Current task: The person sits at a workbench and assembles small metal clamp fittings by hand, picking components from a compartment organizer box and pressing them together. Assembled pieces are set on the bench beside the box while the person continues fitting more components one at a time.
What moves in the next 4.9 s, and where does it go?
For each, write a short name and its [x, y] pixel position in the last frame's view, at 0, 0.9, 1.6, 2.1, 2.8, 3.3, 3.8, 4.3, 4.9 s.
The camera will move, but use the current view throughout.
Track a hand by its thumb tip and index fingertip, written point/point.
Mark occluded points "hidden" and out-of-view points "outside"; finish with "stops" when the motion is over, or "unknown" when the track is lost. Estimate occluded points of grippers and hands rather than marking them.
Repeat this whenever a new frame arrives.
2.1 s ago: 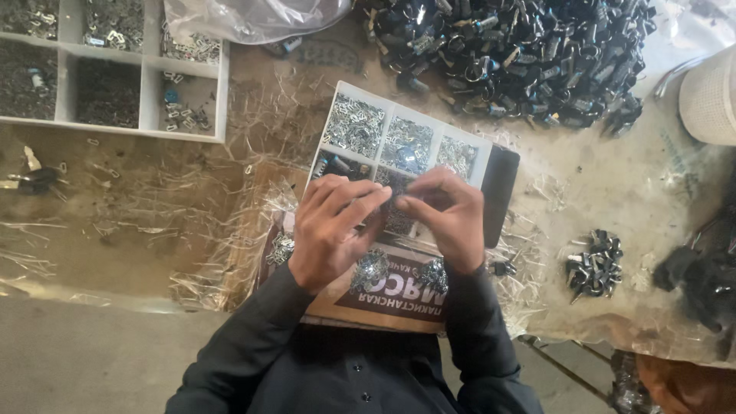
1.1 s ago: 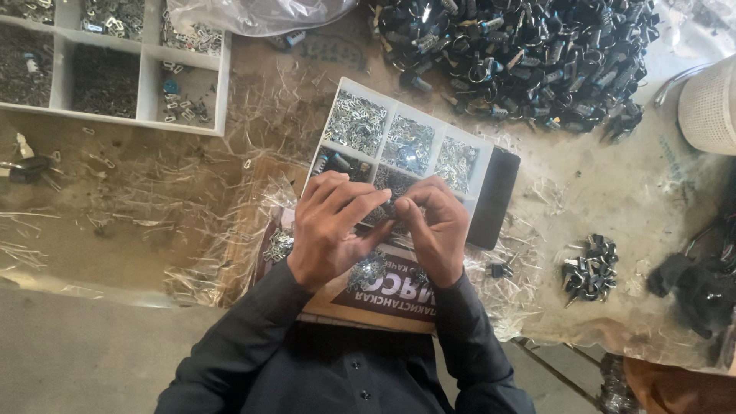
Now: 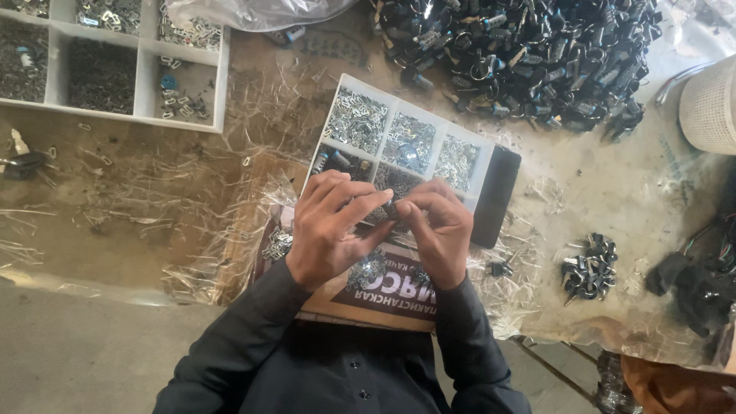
small grey lock cylinder with blue end: [390, 209] [391, 204] [389, 206] [388, 206] [404, 251] [387, 300] [423, 328] [438, 351] [349, 310]
pair of black-headed keys: [499, 268] [499, 268] [499, 268] [499, 268] [499, 268] [511, 288] [503, 287] [503, 281] [503, 281]
left hand: [386, 220]/[386, 193] [390, 215]/[389, 187] [389, 218]/[386, 191] [390, 215]/[386, 188] [404, 262]/[409, 235] [390, 311]/[385, 279] [420, 341]/[428, 313] [434, 365]/[450, 338] [354, 326]/[343, 295]
right hand: [402, 203]/[401, 205] [411, 188]/[416, 180] [402, 210]/[403, 206] [394, 205]/[397, 203] [409, 262]/[411, 242] [508, 286]/[519, 279] [503, 285]/[507, 280] [439, 346]/[450, 330] [367, 322]/[378, 303]

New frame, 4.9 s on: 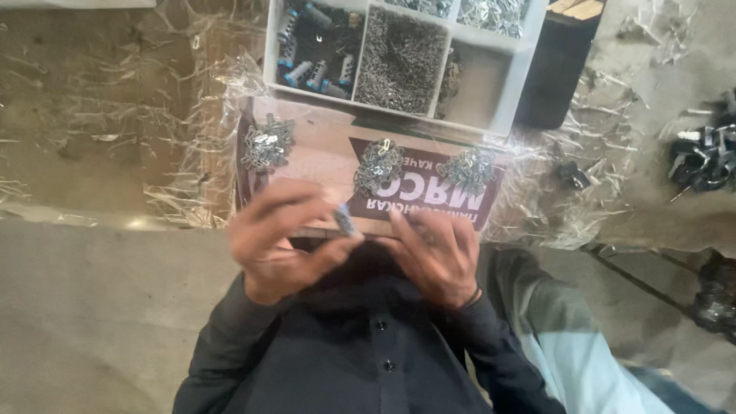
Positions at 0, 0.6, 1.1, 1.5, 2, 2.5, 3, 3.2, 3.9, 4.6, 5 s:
small grey lock cylinder with blue end: [344, 221] [407, 256] [413, 256] [410, 252] [414, 234] [420, 236] [417, 231] [423, 232] [424, 232] [388, 239] [350, 229]
left hand: [355, 240]/[331, 202] [399, 276]/[404, 231] [402, 272]/[408, 235] [402, 268]/[410, 231] [409, 247]/[416, 222] [414, 241]/[423, 226] [415, 250]/[419, 220] [418, 247]/[418, 215] [423, 239]/[424, 220] [392, 256]/[376, 229] [357, 244]/[339, 210]
right hand: [387, 237]/[395, 212] [419, 253]/[432, 252] [422, 255]/[422, 255] [421, 252]/[424, 236] [421, 238]/[429, 227] [426, 238]/[433, 230] [427, 233]/[424, 226] [444, 225]/[429, 222] [436, 232]/[432, 226] [406, 237]/[414, 218] [383, 236]/[401, 202]

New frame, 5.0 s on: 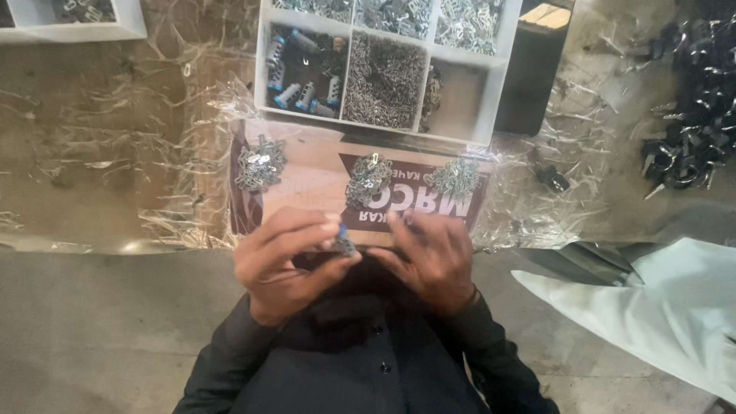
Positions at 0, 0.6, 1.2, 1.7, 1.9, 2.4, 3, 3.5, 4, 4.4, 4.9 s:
small grey lock cylinder with blue end: [345, 241] [360, 233] [401, 259] [402, 260] [402, 261] [402, 253] [403, 269] [400, 261] [211, 239] [247, 238] [261, 230]
left hand: [352, 256]/[333, 225] [366, 248]/[351, 216] [398, 276]/[393, 241] [398, 279]/[396, 239] [398, 280]/[399, 238] [397, 270]/[399, 236] [401, 282]/[403, 253] [397, 274]/[401, 248] [236, 248]/[187, 228] [263, 247]/[227, 225] [275, 241]/[245, 217]
right hand: [376, 247]/[392, 212] [401, 248]/[410, 238] [406, 279]/[413, 265] [408, 260]/[422, 258] [409, 264]/[423, 260] [417, 255]/[421, 243] [410, 271]/[413, 254] [405, 271]/[408, 251] [312, 250]/[313, 221] [306, 245]/[310, 208] [324, 248]/[318, 217]

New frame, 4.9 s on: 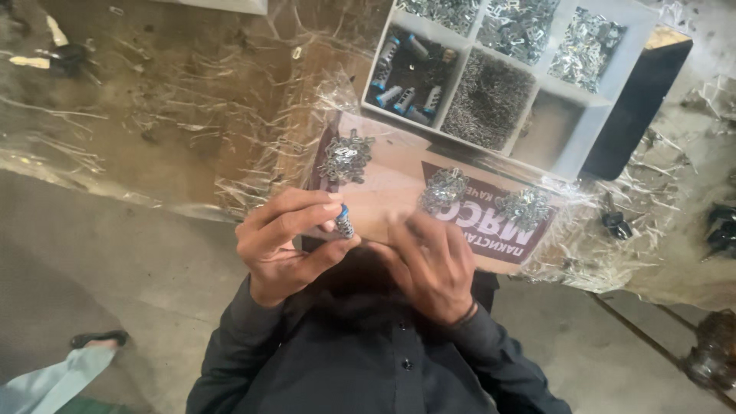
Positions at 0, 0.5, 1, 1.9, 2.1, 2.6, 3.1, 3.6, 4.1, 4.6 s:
small grey lock cylinder with blue end: [344, 222] [427, 255] [446, 269] [325, 234] [365, 239] [445, 269] [454, 273] [453, 266] [459, 266] [458, 270]
left hand: [352, 234]/[335, 208] [423, 271]/[430, 237] [438, 283]/[448, 249] [337, 246]/[316, 219] [368, 252]/[356, 223] [434, 283]/[446, 251] [444, 286]/[461, 255] [449, 279]/[457, 247] [455, 280]/[466, 248] [453, 285]/[462, 254]
right hand: [384, 247]/[390, 218] [458, 263]/[466, 262] [450, 268]/[466, 273] [363, 239]/[376, 200] [407, 267]/[404, 252] [461, 285]/[470, 288] [461, 275]/[466, 278] [466, 242]/[499, 221] [442, 248]/[499, 214] [458, 274]/[474, 269]

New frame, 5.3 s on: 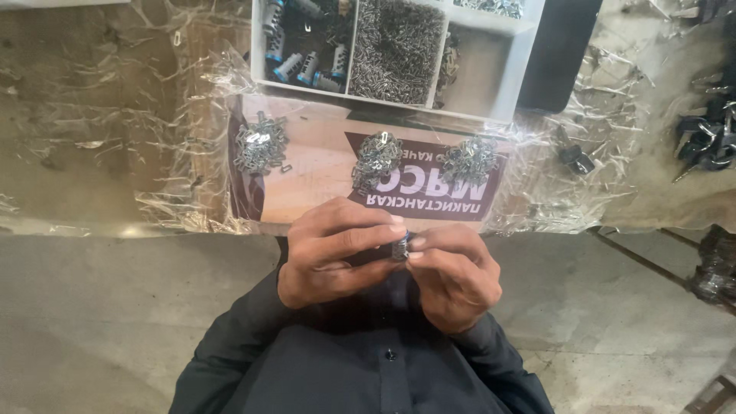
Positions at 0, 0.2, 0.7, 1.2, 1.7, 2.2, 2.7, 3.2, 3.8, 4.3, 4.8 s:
small grey lock cylinder with blue end: [400, 246] [402, 245] [405, 248] [350, 221] [259, 224] [291, 225] [241, 218] [347, 241] [393, 246] [404, 243] [422, 236]
left hand: [396, 259]/[398, 228] [393, 258]/[397, 229] [404, 262]/[404, 233] [356, 236]/[338, 204] [275, 235]/[240, 212] [305, 239]/[275, 205] [263, 232]/[220, 206] [356, 257]/[339, 226] [393, 261]/[391, 227] [396, 257]/[399, 224] [412, 247]/[433, 226]
right hand: [406, 254]/[418, 252] [403, 252]/[412, 247] [432, 239]/[441, 226] [373, 246]/[382, 228] [300, 234]/[306, 188] [331, 236]/[330, 215] [289, 231]/[295, 182] [386, 249]/[385, 245] [420, 252]/[427, 252] [417, 250]/[444, 253] [419, 234]/[424, 219]

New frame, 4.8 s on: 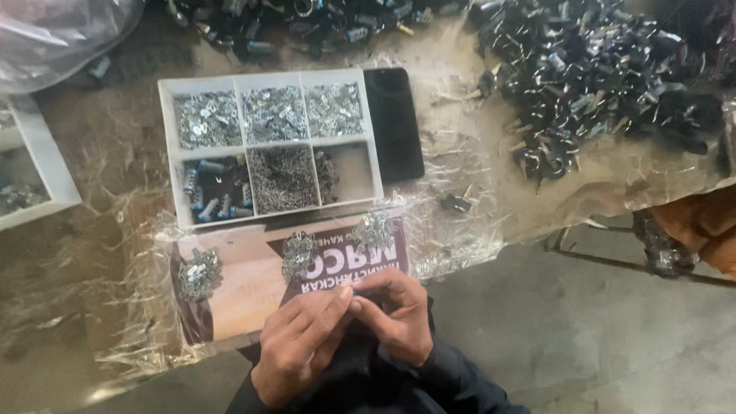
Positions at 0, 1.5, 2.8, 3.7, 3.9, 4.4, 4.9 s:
small grey lock cylinder with blue end: [351, 302] [250, 297] [242, 304] [244, 299] [243, 297] [276, 316] [291, 316]
pair of black-headed keys: [455, 204] [433, 332] [282, 311] [294, 301] [363, 289] [323, 300] [331, 302]
left hand: [343, 314]/[344, 290] [249, 310]/[245, 292] [240, 316]/[235, 301] [239, 321]/[232, 298] [240, 315]/[233, 294] [272, 325]/[263, 310] [290, 325]/[289, 310]
right hand: [354, 303]/[355, 289] [436, 316]/[426, 298] [280, 315]/[277, 307] [290, 311]/[285, 303] [353, 289]/[346, 277] [323, 306]/[318, 291] [339, 309]/[329, 295]

